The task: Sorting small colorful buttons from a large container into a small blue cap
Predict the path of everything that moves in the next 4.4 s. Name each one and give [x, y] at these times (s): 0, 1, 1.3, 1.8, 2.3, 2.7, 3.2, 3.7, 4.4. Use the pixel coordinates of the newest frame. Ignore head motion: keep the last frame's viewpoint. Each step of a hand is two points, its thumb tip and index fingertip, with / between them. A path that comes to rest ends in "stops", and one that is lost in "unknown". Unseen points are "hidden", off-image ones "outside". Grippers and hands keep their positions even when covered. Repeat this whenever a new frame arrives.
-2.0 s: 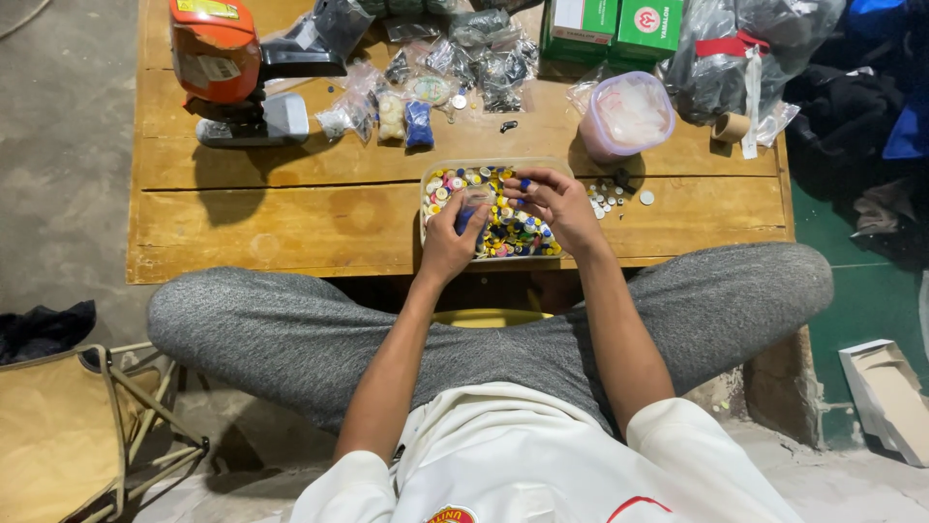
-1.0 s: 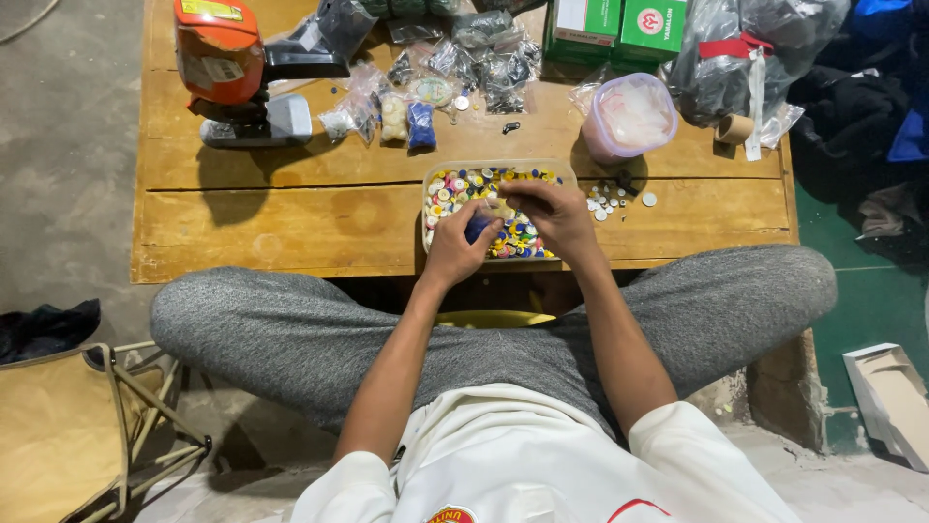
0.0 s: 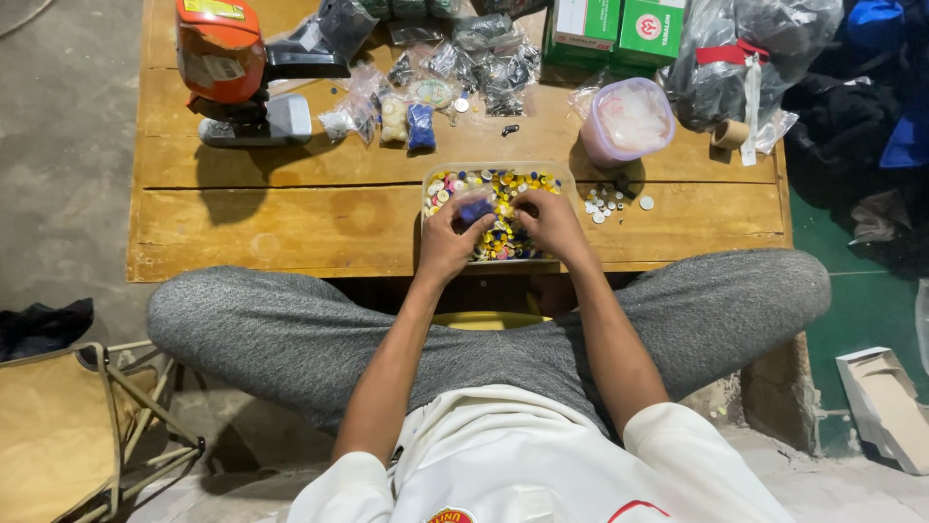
left hand: [499, 218]/[481, 193] [496, 218]/[475, 197] [502, 222]/[477, 193] [497, 219]/[474, 191] [493, 215]/[475, 192] [491, 207]/[478, 186] [502, 221]/[492, 208] [508, 226]/[498, 209] [499, 224]/[485, 202]
right hand: [515, 213]/[510, 203] [514, 218]/[517, 210] [519, 209]/[522, 201] [525, 207]/[516, 200] [519, 204]/[514, 194] [519, 209]/[513, 192] [505, 203]/[505, 183] [509, 198]/[506, 182] [511, 218]/[504, 203]

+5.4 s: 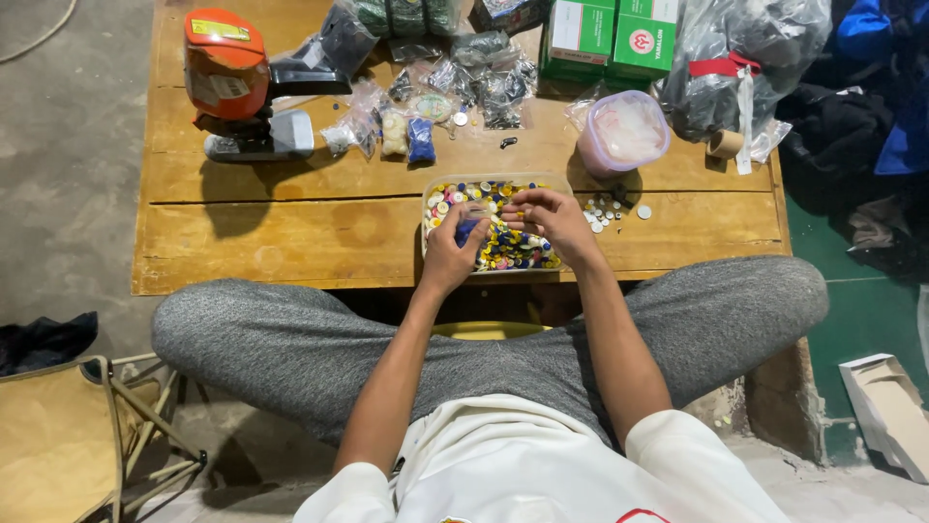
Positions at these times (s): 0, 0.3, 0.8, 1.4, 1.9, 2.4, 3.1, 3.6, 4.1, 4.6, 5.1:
right hand: [523, 213]/[513, 199] [524, 211]/[517, 199] [499, 208]/[501, 202] [501, 209]/[500, 205] [510, 208]/[504, 200] [514, 203]/[510, 196] [515, 201]/[512, 192] [502, 237]/[505, 217] [509, 224]/[507, 211] [518, 202]/[512, 198] [524, 224]/[509, 201]

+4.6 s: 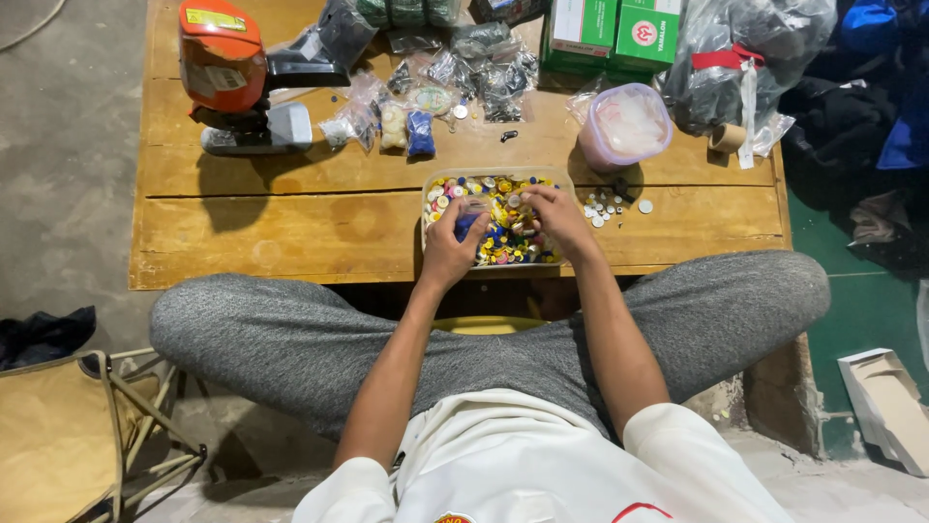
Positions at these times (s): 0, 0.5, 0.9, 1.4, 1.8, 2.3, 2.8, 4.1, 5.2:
left hand: [486, 215]/[483, 207] [488, 217]/[485, 207] [487, 216]/[484, 207] [488, 215]/[485, 208] [488, 215]/[485, 207] [487, 214]/[484, 209] [487, 214]/[485, 207] [505, 237]/[498, 220] [490, 225]/[478, 194]
right hand: [519, 196]/[512, 192] [525, 218]/[509, 195] [514, 219]/[505, 200] [522, 197]/[514, 187] [519, 213]/[515, 191] [514, 209]/[513, 197] [520, 206]/[515, 197] [501, 215]/[494, 207] [509, 222]/[506, 206]

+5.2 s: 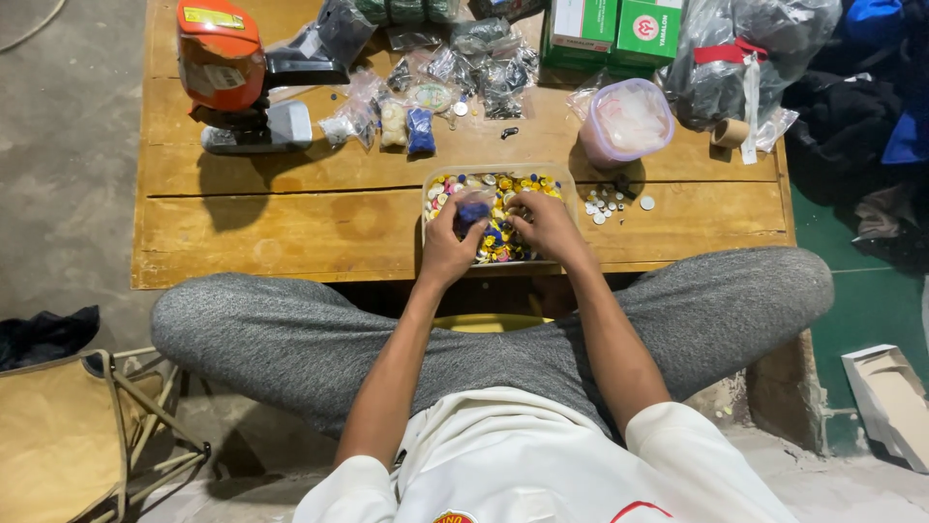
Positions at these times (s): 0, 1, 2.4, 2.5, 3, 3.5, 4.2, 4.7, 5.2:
left hand: [490, 222]/[478, 192] [498, 219]/[493, 208] [483, 208]/[480, 205] [482, 208]/[479, 204] [485, 208]/[480, 210] [489, 212]/[479, 208] [503, 223]/[494, 212] [494, 217]/[485, 216] [504, 229]/[489, 205]
right hand: [510, 219]/[507, 203] [514, 214]/[514, 202] [536, 209]/[516, 198] [532, 206]/[516, 195] [500, 201]/[502, 196] [507, 201]/[507, 194] [512, 193]/[503, 184] [501, 228]/[495, 208] [502, 223]/[502, 212]

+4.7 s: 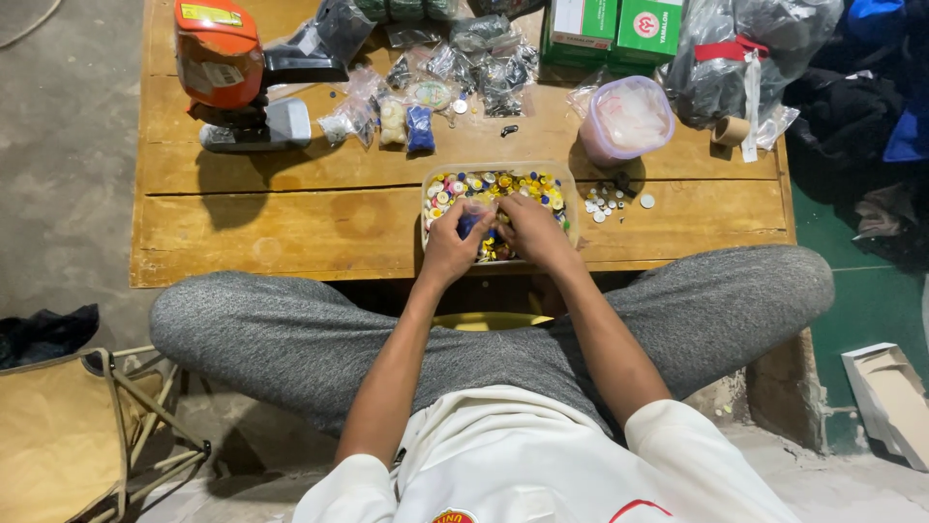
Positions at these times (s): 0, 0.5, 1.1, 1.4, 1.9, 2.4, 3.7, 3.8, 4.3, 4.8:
small clear bag of blue buttons: [473, 221] [478, 216] [472, 210] [475, 209] [468, 206] [464, 201] stops
left hand: [494, 216]/[484, 215] [504, 228]/[488, 204] [496, 222]/[480, 200] [493, 224]/[478, 200] [487, 219]/[474, 195] [481, 212]/[471, 195] [469, 205]/[469, 198] stops
right hand: [501, 227]/[495, 207] [502, 222]/[502, 211] [518, 206]/[510, 194] [524, 203]/[513, 195] [520, 202]/[511, 190] [529, 199]/[519, 180] [520, 231]/[516, 226] [520, 232]/[515, 225] [518, 208]/[513, 195] [517, 196]/[515, 197]

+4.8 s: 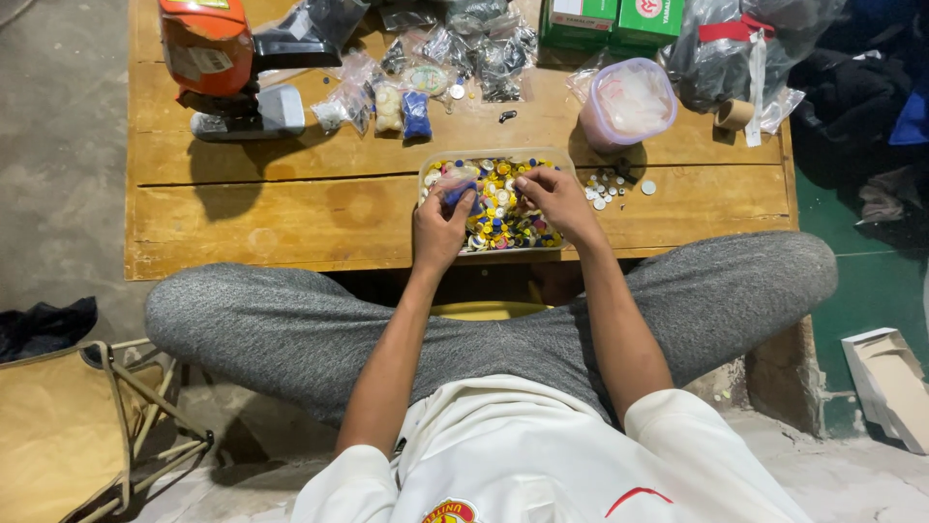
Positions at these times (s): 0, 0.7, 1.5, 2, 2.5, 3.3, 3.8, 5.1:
small clear bag of blue buttons: [457, 193] [461, 196] [480, 213] [482, 214] [477, 205] [475, 201] [473, 202] [465, 199]
left hand: [469, 192]/[468, 183] [474, 195]/[470, 184] [502, 213]/[499, 196] [504, 216]/[499, 195] [492, 214]/[485, 193] [496, 208]/[482, 192] [496, 207]/[483, 190] [493, 191]/[483, 178]
right hand: [516, 182]/[514, 183] [514, 200]/[512, 186] [507, 190]/[512, 169] [501, 202]/[501, 185] [520, 177]/[512, 168] [508, 207]/[500, 194] [514, 205]/[508, 192] [517, 201]/[509, 188]

